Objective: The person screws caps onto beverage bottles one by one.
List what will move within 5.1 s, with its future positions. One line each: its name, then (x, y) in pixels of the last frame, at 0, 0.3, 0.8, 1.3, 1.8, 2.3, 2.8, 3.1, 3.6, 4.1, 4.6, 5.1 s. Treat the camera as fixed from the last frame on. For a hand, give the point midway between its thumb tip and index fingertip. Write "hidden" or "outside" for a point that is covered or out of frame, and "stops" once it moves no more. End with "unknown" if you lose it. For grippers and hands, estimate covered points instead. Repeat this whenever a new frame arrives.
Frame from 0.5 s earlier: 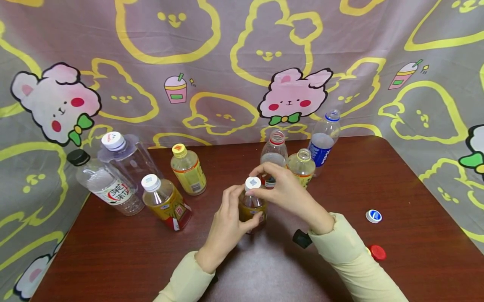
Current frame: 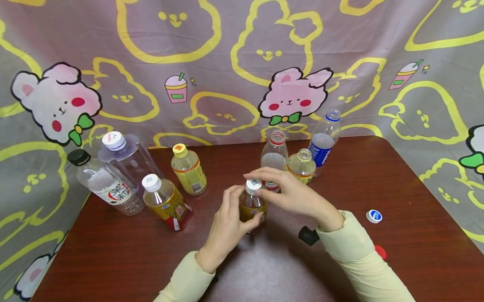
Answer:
amber-label tea bottle: (253, 209) (253, 208) (253, 207) (252, 207) (253, 207) (253, 207) (253, 208) (253, 207) (253, 207) (252, 207) (249, 204) (238, 191)
white bottle cap: (253, 185) (254, 183) (254, 183) (253, 183) (253, 182) (254, 182) (253, 184) (253, 183) (253, 183) (253, 183) (248, 178) (235, 167)
left hand: (253, 201) (253, 200) (253, 200) (253, 200) (253, 200) (253, 201) (253, 201) (253, 201) (253, 200) (253, 199) (249, 196) (236, 183)
right hand: (250, 186) (250, 186) (249, 184) (250, 185) (250, 184) (250, 184) (250, 186) (250, 185) (249, 185) (248, 184) (252, 179) (305, 177)

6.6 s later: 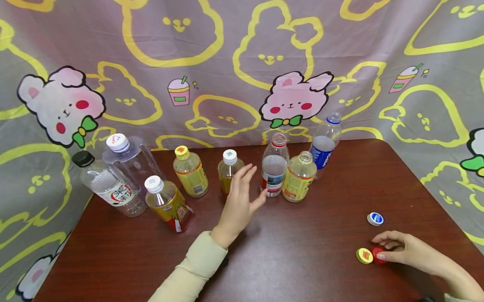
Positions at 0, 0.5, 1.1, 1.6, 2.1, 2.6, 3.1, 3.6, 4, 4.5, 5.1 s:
clear water bottle with red label: (275, 166) (275, 166) (275, 165) (274, 167) (272, 173) (271, 189) (268, 199) stops
red bottle cap: (379, 255) (377, 247) (377, 243) (377, 238) (373, 232) (342, 202) (296, 173) (273, 170) stops
left hand: (260, 179) (270, 167) (270, 163) (271, 166) (268, 172) (266, 190) (263, 197) stops
right hand: (377, 248) (376, 249) (376, 243) (377, 237) (372, 231) (339, 203) (295, 174) (271, 168) (266, 171) (264, 172) (269, 173)

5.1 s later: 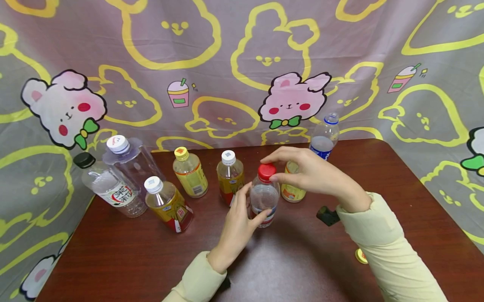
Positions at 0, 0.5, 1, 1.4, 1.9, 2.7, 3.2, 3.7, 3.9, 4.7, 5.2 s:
clear water bottle with red label: (264, 197) (264, 197) (264, 197) (265, 197) (268, 187) (268, 171) (270, 165) stops
red bottle cap: (266, 171) (267, 172) (266, 172) (268, 170) (269, 159) (270, 144) (273, 138) stops
left hand: (260, 198) (260, 198) (260, 197) (261, 196) (264, 186) (266, 170) (267, 164) (266, 163) (270, 166) (304, 170) (303, 174)
right hand: (266, 173) (261, 175) (262, 175) (263, 173) (303, 159) (360, 179) (373, 193) (376, 208) (372, 217) (361, 254) (360, 250)

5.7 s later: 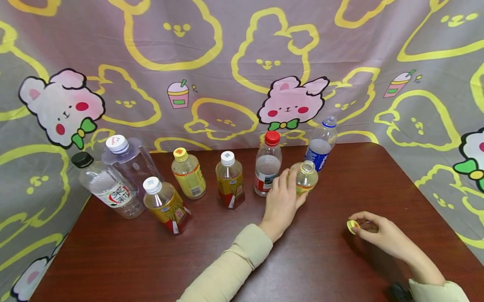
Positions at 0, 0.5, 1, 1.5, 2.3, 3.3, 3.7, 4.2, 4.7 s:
yellow-label drink bottle: (304, 182) (296, 190) (272, 198) (254, 204) (251, 206) stops
yellow bottle cap: (353, 226) (342, 196) (315, 190) (285, 183) (253, 184) stops
left hand: (302, 181) (294, 190) (269, 196) (252, 201) stops
right hand: (351, 225) (340, 195) unknown

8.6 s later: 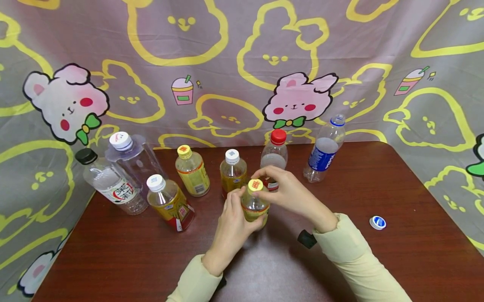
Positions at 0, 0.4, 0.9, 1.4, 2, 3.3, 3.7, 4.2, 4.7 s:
yellow-label drink bottle: (255, 206) (254, 207) (255, 206) (254, 206) (254, 207) (213, 200) (211, 196) (210, 192) (209, 191)
yellow bottle cap: (256, 185) (255, 186) (255, 186) (255, 185) (255, 186) (206, 180) (204, 177) (204, 172) (203, 172)
left hand: (255, 203) (255, 203) (254, 203) (254, 203) (254, 202) (208, 195) (207, 192) (206, 188) (204, 187)
right hand: (252, 188) (250, 188) (252, 188) (252, 188) (252, 190) (340, 179) (361, 193) (372, 210) (372, 222)

